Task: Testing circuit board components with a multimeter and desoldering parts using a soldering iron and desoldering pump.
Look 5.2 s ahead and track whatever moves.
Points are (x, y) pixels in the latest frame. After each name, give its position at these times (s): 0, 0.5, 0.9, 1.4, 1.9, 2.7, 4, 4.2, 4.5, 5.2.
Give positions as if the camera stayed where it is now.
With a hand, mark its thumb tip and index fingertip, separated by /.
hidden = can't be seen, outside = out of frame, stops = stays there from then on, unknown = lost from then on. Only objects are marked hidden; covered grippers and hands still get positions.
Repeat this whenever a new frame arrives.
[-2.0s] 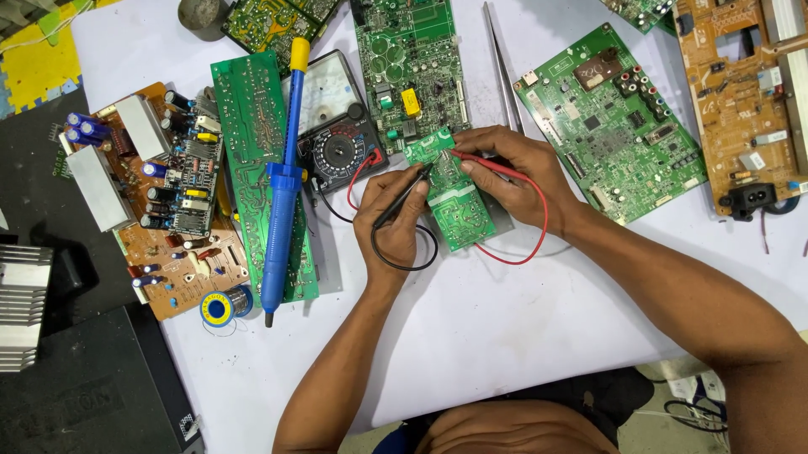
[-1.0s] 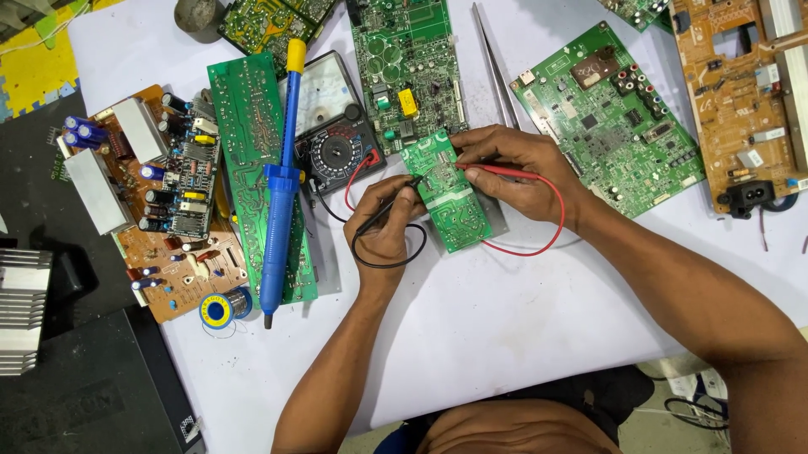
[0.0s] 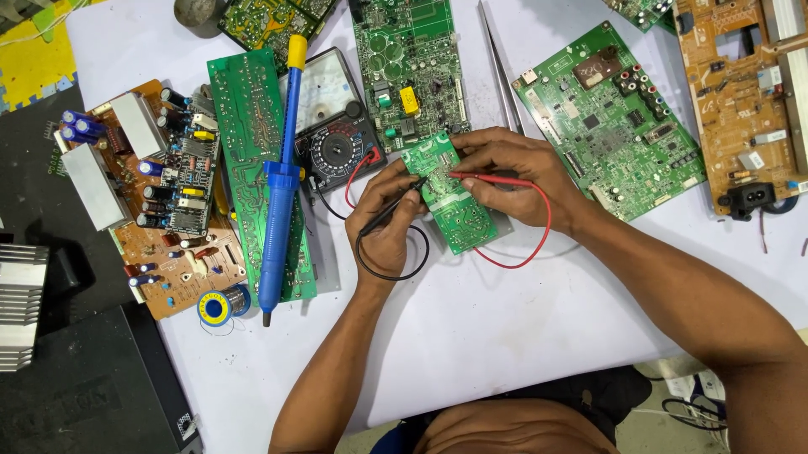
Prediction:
red multimeter probe: (492, 179) (495, 172) (491, 172) (491, 170) (485, 162) stops
right hand: (464, 181)/(458, 167) (468, 170)/(461, 158) (464, 170)/(459, 158) (464, 171)/(459, 157) (457, 164)/(454, 154) stops

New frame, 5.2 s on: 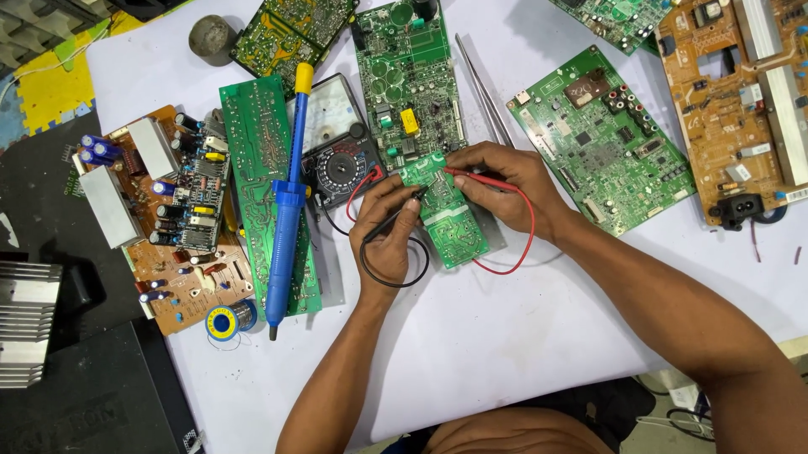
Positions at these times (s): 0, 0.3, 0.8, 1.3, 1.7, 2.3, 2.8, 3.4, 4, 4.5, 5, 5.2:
left hand: (415, 203)/(413, 189) (415, 202)/(413, 188) (414, 204)/(415, 193) (412, 206)/(414, 196) (410, 206)/(413, 196) (410, 206)/(413, 197) (410, 206)/(413, 198) (404, 204)/(409, 197) stops
right hand: (457, 180)/(452, 168) (456, 182)/(452, 171) (456, 190)/(453, 179) (457, 194)/(454, 182) (455, 195)/(450, 185) (456, 195)/(452, 185) (457, 191)/(453, 183) (451, 190)/(448, 179) stops

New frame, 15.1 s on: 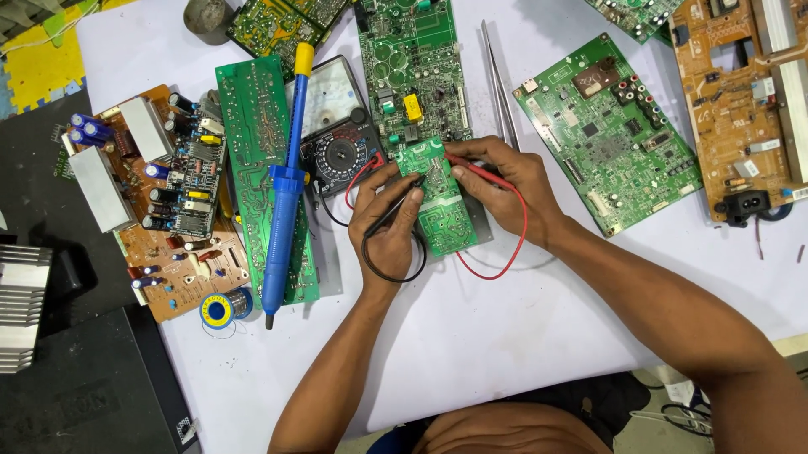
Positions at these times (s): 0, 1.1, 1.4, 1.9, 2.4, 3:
left hand: (419, 193)/(411, 178) (417, 200)/(419, 191) (417, 202)/(419, 193) (413, 203)/(417, 197) (410, 198)/(412, 190) (409, 194)/(408, 186)
right hand: (453, 176)/(450, 158) (460, 187)/(456, 178) (463, 192)/(458, 182) (456, 192)/(450, 179) (453, 188)/(448, 173) (450, 193)/(447, 178)

